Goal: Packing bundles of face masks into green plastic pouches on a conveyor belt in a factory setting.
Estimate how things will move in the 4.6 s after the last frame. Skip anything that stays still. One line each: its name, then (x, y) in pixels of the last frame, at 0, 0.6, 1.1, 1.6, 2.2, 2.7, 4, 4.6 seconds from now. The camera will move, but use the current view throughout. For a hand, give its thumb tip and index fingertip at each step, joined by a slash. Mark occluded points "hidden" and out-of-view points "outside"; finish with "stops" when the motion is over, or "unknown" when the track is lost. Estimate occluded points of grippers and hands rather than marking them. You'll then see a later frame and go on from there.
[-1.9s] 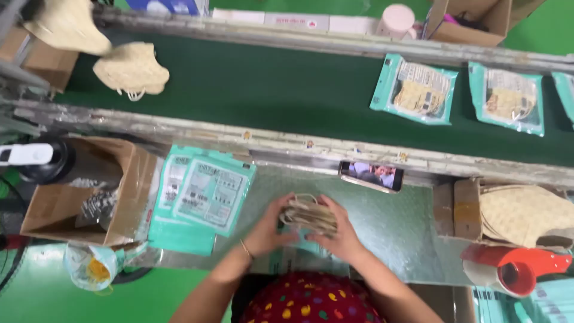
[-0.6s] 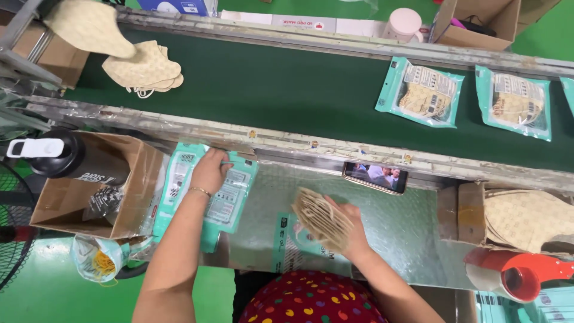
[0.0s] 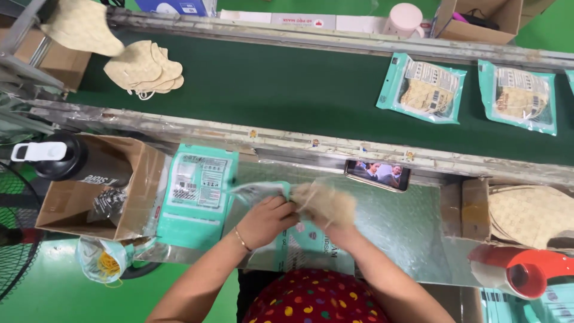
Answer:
bundle of beige face masks: (324, 203) (292, 215) (287, 235) (288, 239) (386, 132) (417, 84) stops
green plastic pouch: (262, 196) (279, 230) (285, 232) (286, 237) (376, 132) (415, 79) stops
bundle of beige face masks: (144, 68) (144, 68) (144, 68) (144, 68) (144, 68) (274, 117) (323, 208) (316, 212)
left hand: (287, 226)/(296, 219) (274, 195)/(276, 193) (291, 213)/(287, 209) (291, 218)/(285, 215) (241, 116)/(225, 96) (271, 143)/(272, 138) (208, 163)/(205, 158) (206, 166)/(204, 159)
right hand: (309, 210)/(309, 195) (304, 233)/(302, 225) (309, 227)/(308, 209) (305, 223)/(309, 218) (364, 187)/(361, 179) (322, 200)/(352, 174) (318, 221)/(323, 203) (316, 223)/(316, 208)

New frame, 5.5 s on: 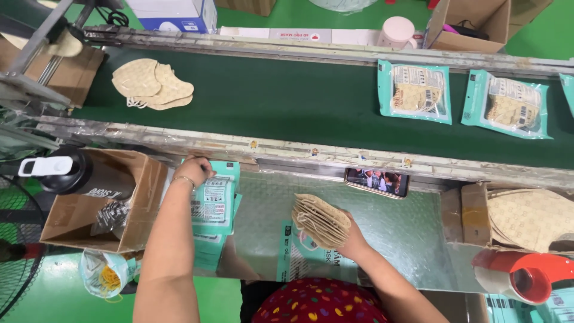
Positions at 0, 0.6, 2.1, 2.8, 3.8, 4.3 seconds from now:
bundle of beige face masks: (321, 222) (323, 229) (288, 241) (294, 248) (295, 215) (424, 94)
green plastic pouch: (210, 197) (211, 194) (283, 237) (294, 245) (298, 212) (428, 88)
bundle of beige face masks: (152, 84) (152, 84) (152, 84) (152, 84) (152, 84) (216, 85)
left hand: (214, 175)/(208, 172) (215, 171)/(206, 168) (292, 211)/(289, 213) (303, 233)/(304, 223) (273, 196)/(273, 184) (232, 111)/(222, 93)
right hand: (320, 229)/(319, 217) (324, 233)/(330, 203) (305, 239)/(298, 233) (311, 237)/(306, 221) (335, 215)/(335, 214) (323, 216)/(324, 209)

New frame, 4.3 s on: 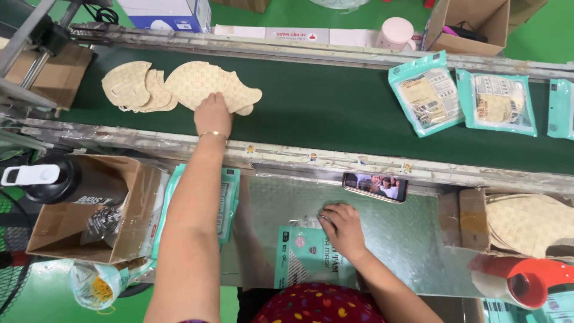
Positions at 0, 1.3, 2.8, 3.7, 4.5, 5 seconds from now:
bundle of beige face masks: (213, 87) (322, 223) (322, 226) (311, 225) (286, 240) (301, 255)
green plastic pouch: (215, 202) (215, 202) (204, 196) (279, 256) (281, 237) (297, 260)
left hand: (230, 114)/(219, 95) (313, 258)/(303, 204) (222, 174)/(215, 173) (279, 215)/(279, 214) (287, 201)/(277, 208) (305, 238)/(301, 234)
right hand: (321, 221)/(322, 214) (310, 255)/(305, 226) (327, 233)/(329, 219) (300, 248)/(293, 226) (310, 248)/(307, 235) (311, 237)/(308, 229)

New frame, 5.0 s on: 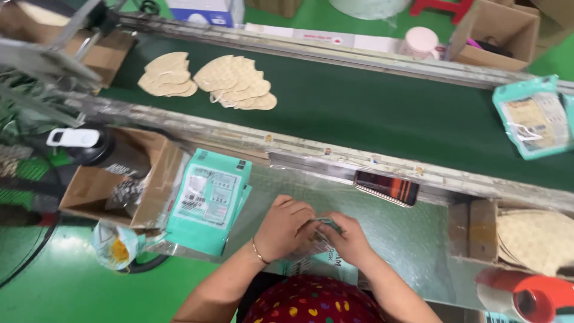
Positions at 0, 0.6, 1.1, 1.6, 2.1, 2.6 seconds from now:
bundle of beige face masks: (309, 240) (307, 230) (313, 251) (306, 249) (452, 158) (458, 147)
green plastic pouch: (307, 240) (308, 230) (313, 249) (305, 249) (449, 155) (455, 141)
left hand: (315, 224)/(312, 220) (302, 213)/(297, 210) (315, 236)/(309, 230) (307, 230)/(302, 228) (294, 206)/(286, 183) (292, 212)/(285, 192)
right hand: (320, 228)/(318, 219) (338, 228)/(338, 225) (331, 240)/(334, 232) (326, 240)/(333, 237) (429, 201)/(416, 191) (487, 236)/(452, 214)

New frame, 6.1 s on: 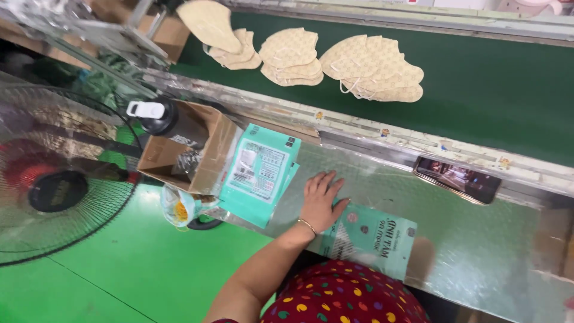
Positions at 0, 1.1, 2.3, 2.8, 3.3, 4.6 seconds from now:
bundle of beige face masks: (372, 68) (390, 95) (390, 210) (386, 167) (382, 200) (353, 229)
green plastic pouch: (261, 164) (261, 164) (260, 167) (309, 156) (328, 201) (352, 226)
left hand: (345, 201)/(341, 179) (391, 113)/(405, 105) (278, 151)/(276, 143) (329, 179)/(332, 173) (338, 193)/(333, 181) (357, 209)/(355, 198)
right hand: outside/(459, 312) (406, 200)/(433, 180) (387, 226)/(385, 205) (373, 185)/(376, 169) (362, 213)/(359, 192) (372, 217)/(373, 212)

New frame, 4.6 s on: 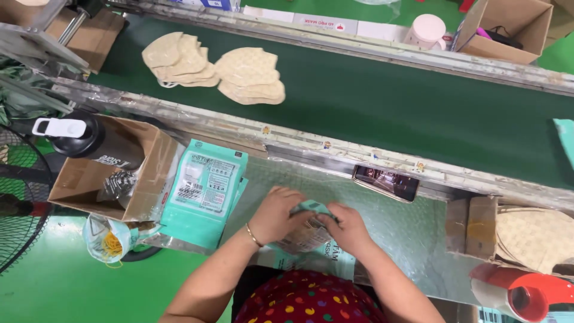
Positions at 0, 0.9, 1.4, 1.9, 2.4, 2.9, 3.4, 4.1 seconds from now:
bundle of beige face masks: (303, 233) (450, 106) stops
green plastic pouch: (302, 231) (450, 100) stops
bundle of beige face masks: (250, 76) (318, 86) (320, 211) (332, 212) (337, 212) (328, 205) (335, 200) (295, 238)
green plastic pouch: (207, 181) (207, 181) (207, 181) (198, 176) (212, 176) (235, 178) (268, 202) (286, 233)
left hand: (309, 213)/(306, 204) (326, 110)/(328, 99) (311, 235)/(299, 181) (238, 170)/(239, 162) (223, 156)/(219, 151) (250, 175)/(254, 167) (297, 225)/(307, 222) (303, 215)/(300, 210)
right hand: (320, 220)/(320, 215) (360, 203)/(374, 182) (315, 229)/(334, 184) (322, 225)/(321, 208) (321, 224)/(324, 206) (317, 224)/(318, 202) (314, 218)/(315, 203) (303, 240)/(300, 233)

